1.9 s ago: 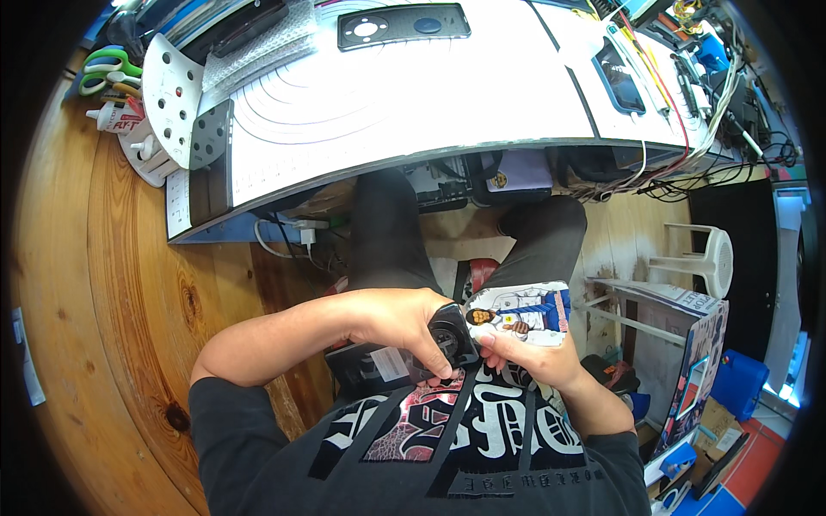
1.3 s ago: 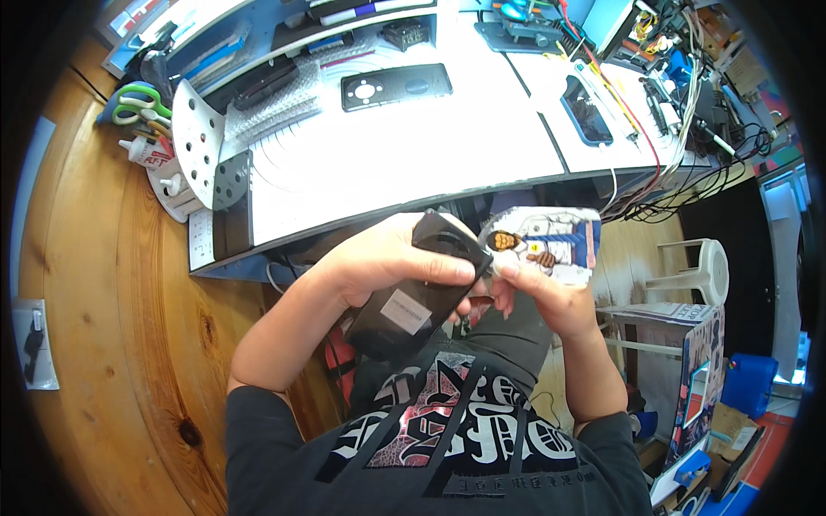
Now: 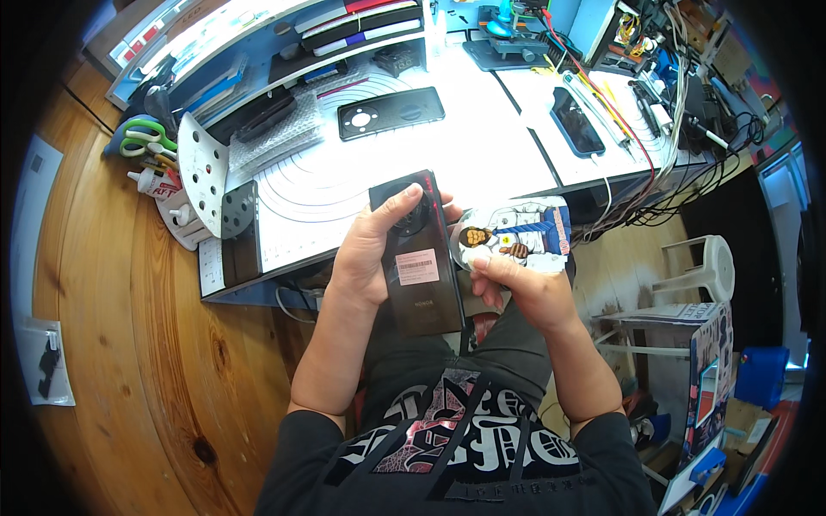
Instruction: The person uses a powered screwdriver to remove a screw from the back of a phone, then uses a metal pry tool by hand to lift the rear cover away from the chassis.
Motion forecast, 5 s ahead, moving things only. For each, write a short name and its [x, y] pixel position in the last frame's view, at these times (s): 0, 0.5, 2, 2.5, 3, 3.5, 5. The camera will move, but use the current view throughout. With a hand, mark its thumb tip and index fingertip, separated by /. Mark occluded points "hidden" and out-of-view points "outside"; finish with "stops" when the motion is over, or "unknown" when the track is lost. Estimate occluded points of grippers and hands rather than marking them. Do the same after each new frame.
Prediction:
black smartphone body: [417, 255] [409, 235] [427, 153] [431, 177] [438, 189] [440, 197] [444, 350]
black phone rear cover: [417, 255] [409, 235] [427, 153] [431, 177] [438, 189] [440, 197] [444, 350]
pry card with cartoon print: [512, 235] [521, 252] [548, 168] [534, 136] [527, 118] [534, 145] [524, 305]
left hand: [407, 188]/[438, 194] [387, 172]/[409, 175] [329, 167]/[365, 135] [339, 177]/[408, 154] [366, 179]/[430, 161] [389, 191]/[446, 175] [405, 311]/[476, 324]
right hand: [481, 261]/[477, 262] [488, 282]/[482, 285] [520, 171]/[509, 165] [517, 150]/[507, 152] [509, 137]/[496, 138] [505, 162]/[494, 165] [491, 333]/[483, 325]

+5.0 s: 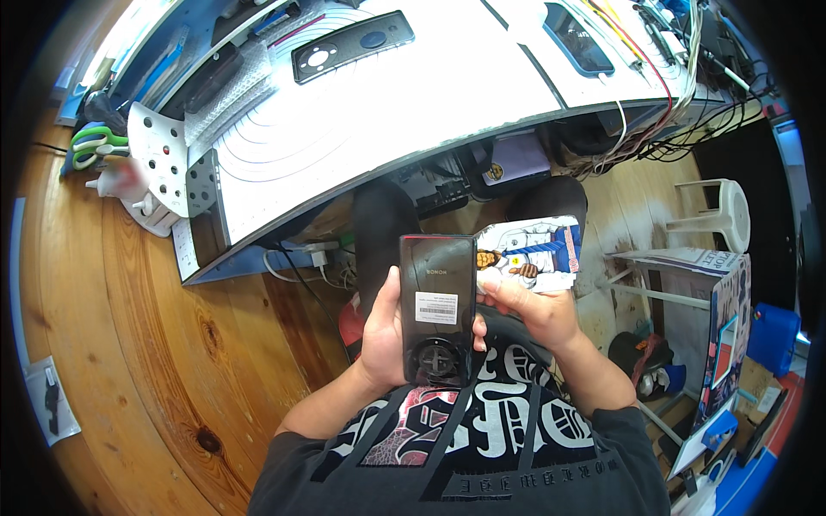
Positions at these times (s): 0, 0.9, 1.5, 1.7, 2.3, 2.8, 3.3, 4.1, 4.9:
black smartphone body: [438, 310] [437, 306] [403, 283] [388, 274] [315, 29] [334, 33] [333, 57] [336, 131] [344, 133]
black phone rear cover: [438, 310] [437, 306] [403, 283] [388, 274] [325, 21] [346, 26] [349, 52] [345, 112] [358, 92]
pry card with cartoon print: [528, 254] [529, 261] [596, 117] [615, 50] [604, 40] stops
left hand: [389, 266]/[473, 277] [388, 265]/[472, 274] [347, 251]/[432, 243] [333, 242]/[415, 226] [328, 79]/[329, 33] [337, 74]/[332, 30] [385, 97]/[314, 35] [419, 140]/[289, 97] [434, 142]/[286, 118]
right hand: [491, 287]/[481, 277] [491, 293]/[477, 262] [575, 129]/[600, 103] [617, 66]/[637, 60] [312, 77]/outside [348, 60]/[315, 6] [372, 87]/[318, 33] [407, 137]/[390, 84] [401, 118]/[388, 89]

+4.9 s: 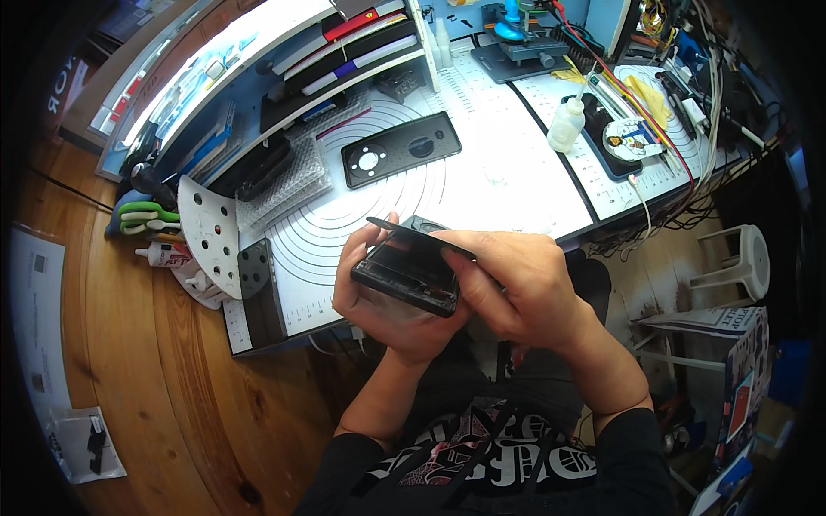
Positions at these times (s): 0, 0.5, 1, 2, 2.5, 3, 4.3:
black phone rear cover: [419, 239] [417, 227] [410, 231] [394, 205] [392, 197] [392, 193] [385, 183]
left hand: [483, 282]/[354, 255] [474, 275]/[355, 257] [466, 280]/[348, 258] [462, 283]/[344, 256] [463, 284]/[344, 253] [466, 303]/[343, 255] [446, 300]/[334, 247]
right hand: [457, 266]/[447, 240] [460, 253]/[445, 225] [471, 246]/[439, 219] [453, 216]/[445, 199] [453, 213]/[447, 194] [446, 211]/[439, 197] [438, 200]/[432, 181]

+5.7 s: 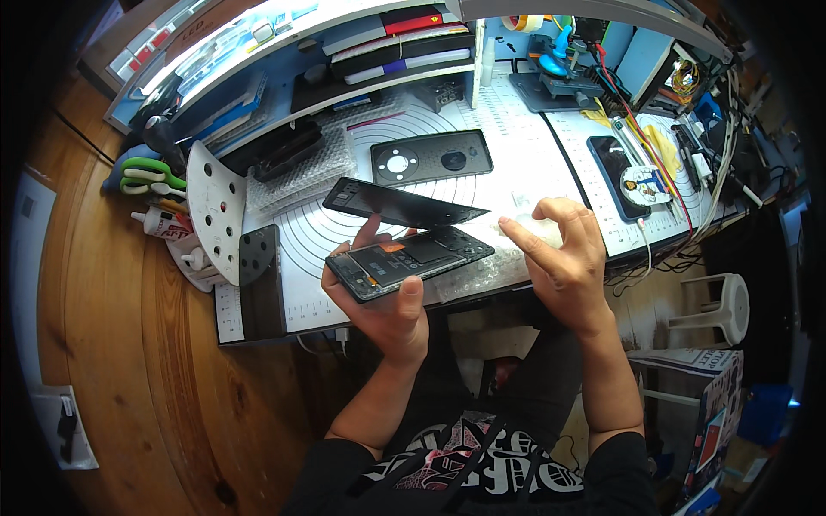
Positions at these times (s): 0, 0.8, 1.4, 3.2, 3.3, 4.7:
black smartphone body: [409, 262] [410, 262] [413, 265] [343, 398] [343, 399] [370, 401]
black phone rear cover: [403, 205] [400, 206] [401, 201] [434, 146] stops
small translucent squeeze bottle: [542, 232] [538, 236] [599, 169] [585, 163] stops
flat metal pry tool: hidden hidden hidden [527, 232] [534, 237] [637, 245]
left hand: [417, 276]/[344, 246] [411, 277]/[346, 242] [428, 286]/[348, 248] [302, 428]/[277, 338] [301, 429]/[277, 339] [350, 460]/[274, 333]
right hand: [540, 247]/[510, 223] [538, 250]/[506, 225] [583, 181]/[602, 154] [527, 227]/[537, 229] [527, 226]/[538, 229] [490, 403]/[484, 283]

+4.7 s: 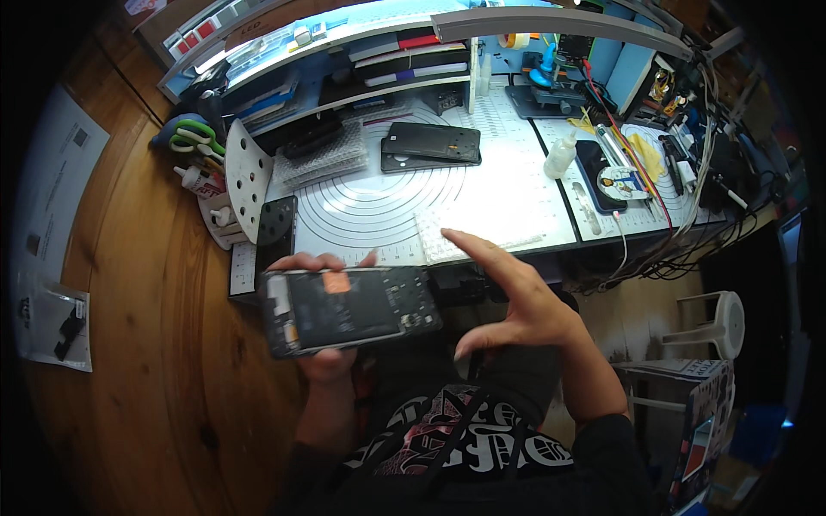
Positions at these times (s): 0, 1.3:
black smartphone body: [351, 310] [470, 221]
left hand: [327, 368]/[284, 259] [444, 254]/[423, 182]
right hand: [459, 347]/[454, 235] [560, 164]/[593, 129]

